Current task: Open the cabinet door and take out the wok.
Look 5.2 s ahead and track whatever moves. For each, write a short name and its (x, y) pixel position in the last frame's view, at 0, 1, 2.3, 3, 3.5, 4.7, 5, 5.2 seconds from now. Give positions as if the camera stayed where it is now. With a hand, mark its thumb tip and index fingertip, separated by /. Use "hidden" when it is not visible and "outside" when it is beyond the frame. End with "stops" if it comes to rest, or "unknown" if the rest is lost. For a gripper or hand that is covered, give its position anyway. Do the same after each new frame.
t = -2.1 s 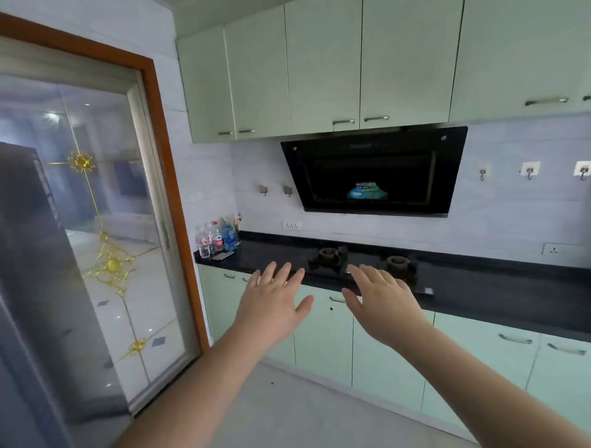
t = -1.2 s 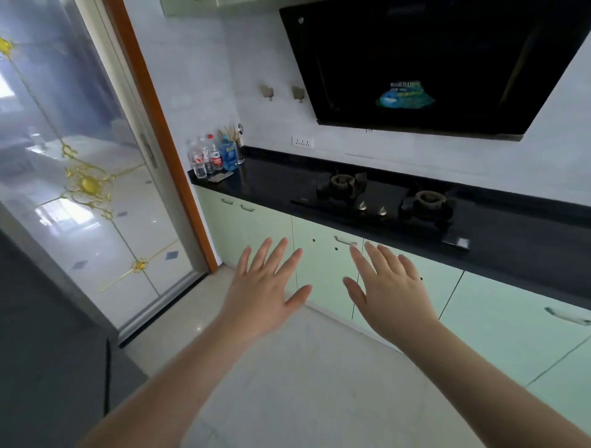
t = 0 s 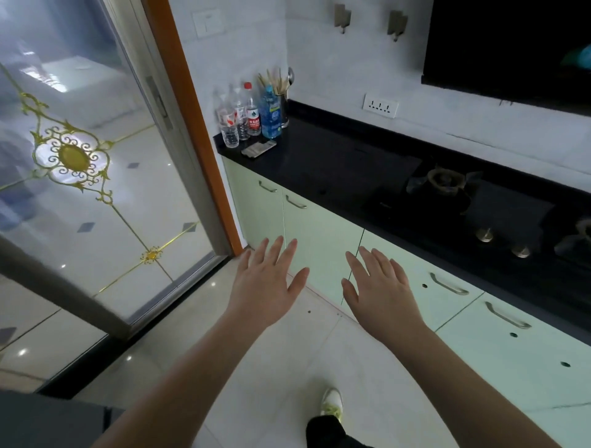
pale green cabinet door (left-hinged): (257, 208) (257, 208) (257, 208) (259, 213) (249, 211) (243, 204) stops
pale green cabinet door (right-hinged): (319, 245) (319, 245) (319, 245) (322, 243) (313, 248) (329, 279) (342, 292) (336, 281)
left hand: (307, 266)/(295, 234) (260, 184)/(259, 171) (265, 199)/(273, 189) (255, 203)/(270, 192) (249, 205)/(263, 190) (246, 211)/(259, 199) (244, 213)/(257, 199) (239, 215)/(253, 201)
right hand: (346, 279)/(353, 260) (278, 193)/(288, 183) (275, 205)/(289, 197) (271, 212)/(286, 205) (258, 220)/(278, 218) (278, 274)/(295, 268) (294, 292)/(313, 287) (283, 275)/(301, 264)

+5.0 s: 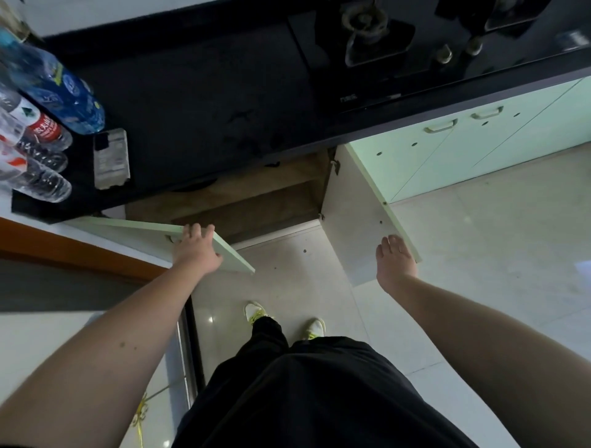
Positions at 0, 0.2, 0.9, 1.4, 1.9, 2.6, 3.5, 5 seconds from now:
pale green cabinet door (left-hinged): (162, 242) (160, 246) (146, 267) (134, 282) (127, 284) (169, 258) stops
left hand: (220, 254)/(211, 224) (220, 263)/(209, 231) (170, 328)/(168, 313) (102, 378)/(99, 353) (73, 374)/(76, 357) (153, 306)/(149, 288) (228, 222)/(218, 197) (252, 195)/(250, 177)
right hand: (380, 262)/(382, 240) (355, 261)/(354, 234) (239, 289)/(233, 259) (181, 325)/(177, 293) (180, 323)/(177, 289) (216, 295)/(224, 257) (253, 214)/(259, 185) (263, 185)/(267, 166)

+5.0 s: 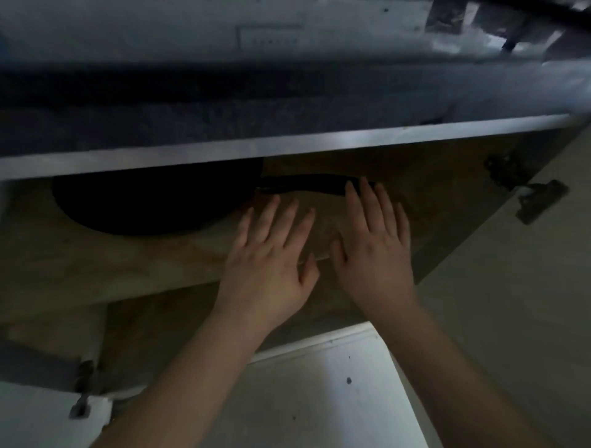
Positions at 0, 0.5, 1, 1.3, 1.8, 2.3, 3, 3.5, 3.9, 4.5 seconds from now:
black wok: (159, 192) (159, 192) (170, 190) (175, 192) (189, 198) (197, 197) (204, 190) (218, 229) (217, 275) hidden
left hand: (311, 254)/(306, 212) (307, 250)/(295, 210) (238, 216)/(266, 233) (231, 219)/(265, 231) (269, 255)/(273, 264) (276, 280)/(263, 293) (275, 292)/(263, 300) (292, 334)/(277, 339) outside unknown
right hand: (338, 231)/(354, 186) (333, 198)/(341, 176) (287, 232)/(306, 233) (273, 260)/(275, 268) (250, 348)/(249, 345) (256, 361)/(255, 375) (256, 357)/(263, 371) (274, 417)/(282, 444) outside unknown

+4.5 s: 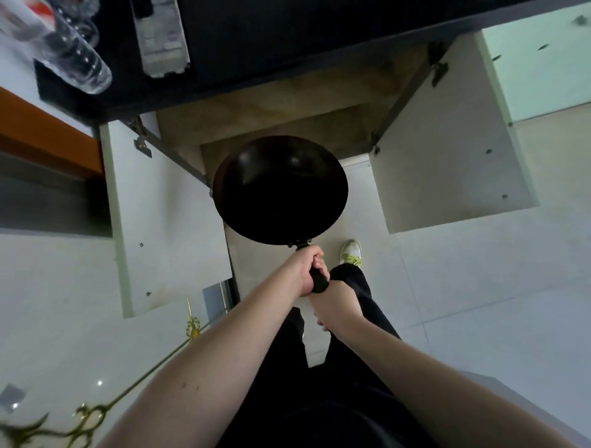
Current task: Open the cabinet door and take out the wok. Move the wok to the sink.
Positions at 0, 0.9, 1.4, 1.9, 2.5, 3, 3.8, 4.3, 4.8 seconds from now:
black wok: (281, 190) (435, 170) outside outside outside outside outside outside outside
left hand: (327, 258)/(315, 259) (428, 297)/(413, 300) (516, 292)/(503, 288) outside/(570, 182) outside outside outside outside outside
right hand: (318, 300)/(314, 310) (386, 371)/(381, 374) (437, 367)/(471, 381) (480, 259)/(512, 267) outside outside outside outside outside

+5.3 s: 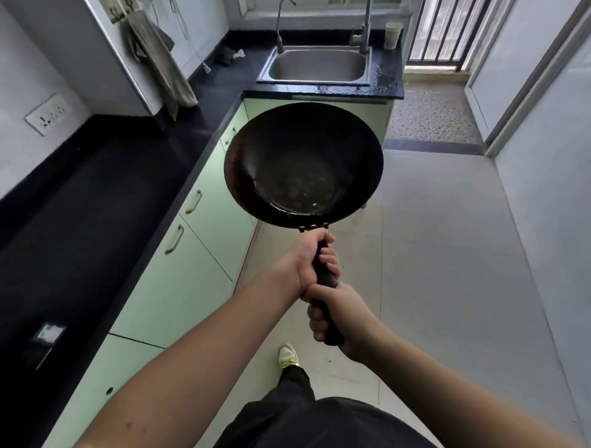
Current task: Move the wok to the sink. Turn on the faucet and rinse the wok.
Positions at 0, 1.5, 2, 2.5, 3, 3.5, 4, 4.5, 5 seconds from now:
black wok: (304, 165) (306, 43) (293, 25) (312, 25) (323, 38) (326, 44) (321, 47) (311, 47) (308, 49)
left hand: (338, 245)/(325, 247) (322, 90)/(315, 84) (308, 68)/(300, 59) (323, 56)/(317, 50) (332, 63)/(327, 57) (334, 67)/(329, 61) (322, 66)/(327, 69) (311, 64)/(316, 69) (311, 68)/(309, 65)
right hand: (304, 301)/(312, 299) (304, 97)/(310, 92) (288, 69)/(292, 64) (306, 60)/(310, 56) (317, 61)/(319, 56) (319, 64)/(321, 60) (311, 66)/(314, 65) (315, 57)/(301, 69) (335, 50)/(321, 60)

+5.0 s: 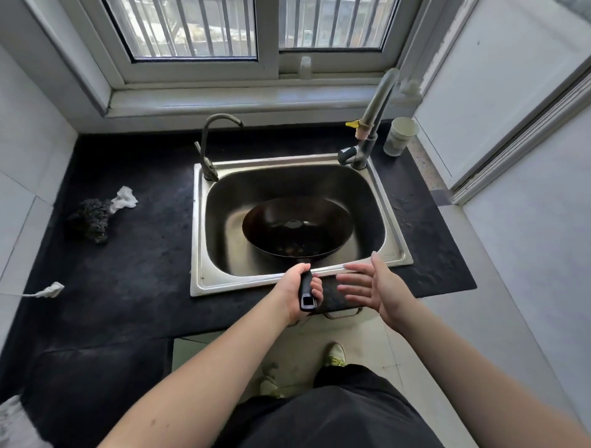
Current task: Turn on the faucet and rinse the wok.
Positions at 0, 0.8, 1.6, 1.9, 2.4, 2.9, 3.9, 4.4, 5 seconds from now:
black wok: (297, 227) (322, 214) (325, 207) (326, 207) (328, 208) (329, 209) (317, 219) stops
left hand: (313, 267)/(316, 277) (324, 259)/(325, 266) (320, 250)/(324, 256) (321, 250)/(325, 257) (324, 252)/(326, 260) (326, 256)/(328, 261) (313, 266)/(322, 265) (319, 263)/(320, 272) (319, 279)/(311, 268)
right hand: (372, 254)/(343, 270) (375, 189)/(363, 189) (356, 158)/(355, 161) (360, 159)/(346, 154) (355, 164)/(339, 154) (368, 189)/(366, 204) (317, 248)/(303, 266) (300, 247)/(303, 271) (294, 253)/(304, 269)

